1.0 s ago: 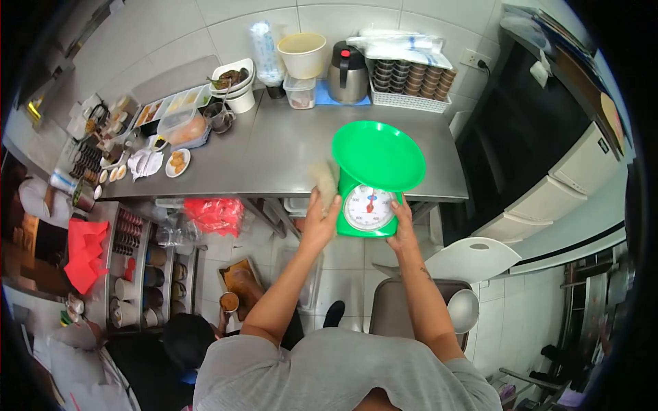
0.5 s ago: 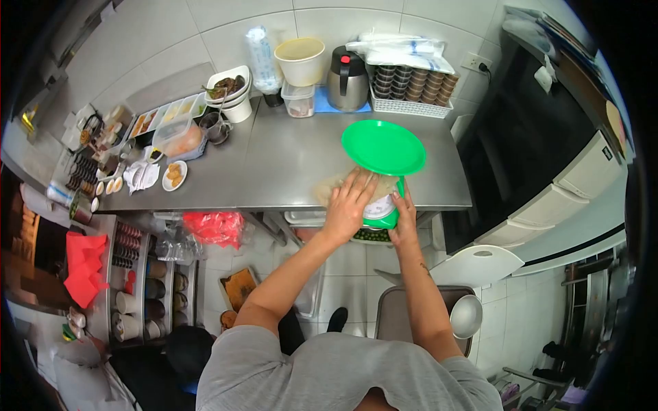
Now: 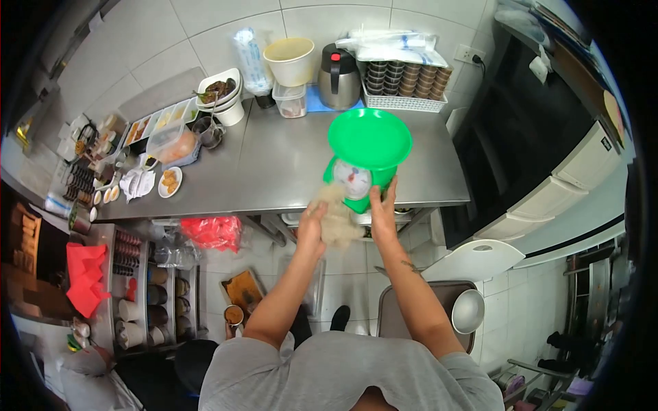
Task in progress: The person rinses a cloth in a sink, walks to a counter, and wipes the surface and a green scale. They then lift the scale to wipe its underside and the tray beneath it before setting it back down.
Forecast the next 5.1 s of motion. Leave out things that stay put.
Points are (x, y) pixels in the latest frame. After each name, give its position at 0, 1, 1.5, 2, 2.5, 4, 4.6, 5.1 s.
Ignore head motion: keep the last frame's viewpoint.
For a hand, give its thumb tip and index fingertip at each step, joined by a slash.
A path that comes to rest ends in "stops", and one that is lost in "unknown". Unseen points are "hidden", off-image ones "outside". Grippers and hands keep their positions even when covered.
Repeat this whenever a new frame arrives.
green kitchen scale: (366, 160) (358, 148) (355, 152) (364, 160) (361, 169) (270, 164) (277, 143) (274, 146)
beige cleaning cloth: (336, 216) (343, 156) (309, 178) (328, 166) (336, 197) (297, 223) (276, 195) (267, 183)
left hand: (327, 205)/(330, 196) (360, 171)/(372, 158) (319, 164)/(309, 153) (327, 155)/(330, 145) (329, 177)/(325, 169) (281, 202)/(290, 197) (252, 169)/(262, 176) (249, 159)/(260, 157)
right hand: (379, 185)/(394, 178) (407, 128)/(380, 127) (385, 147)/(378, 152) (396, 164)/(384, 158) (392, 178)/(387, 170) (305, 161)/(302, 161) (309, 148)/(310, 148) (301, 138)/(308, 136)

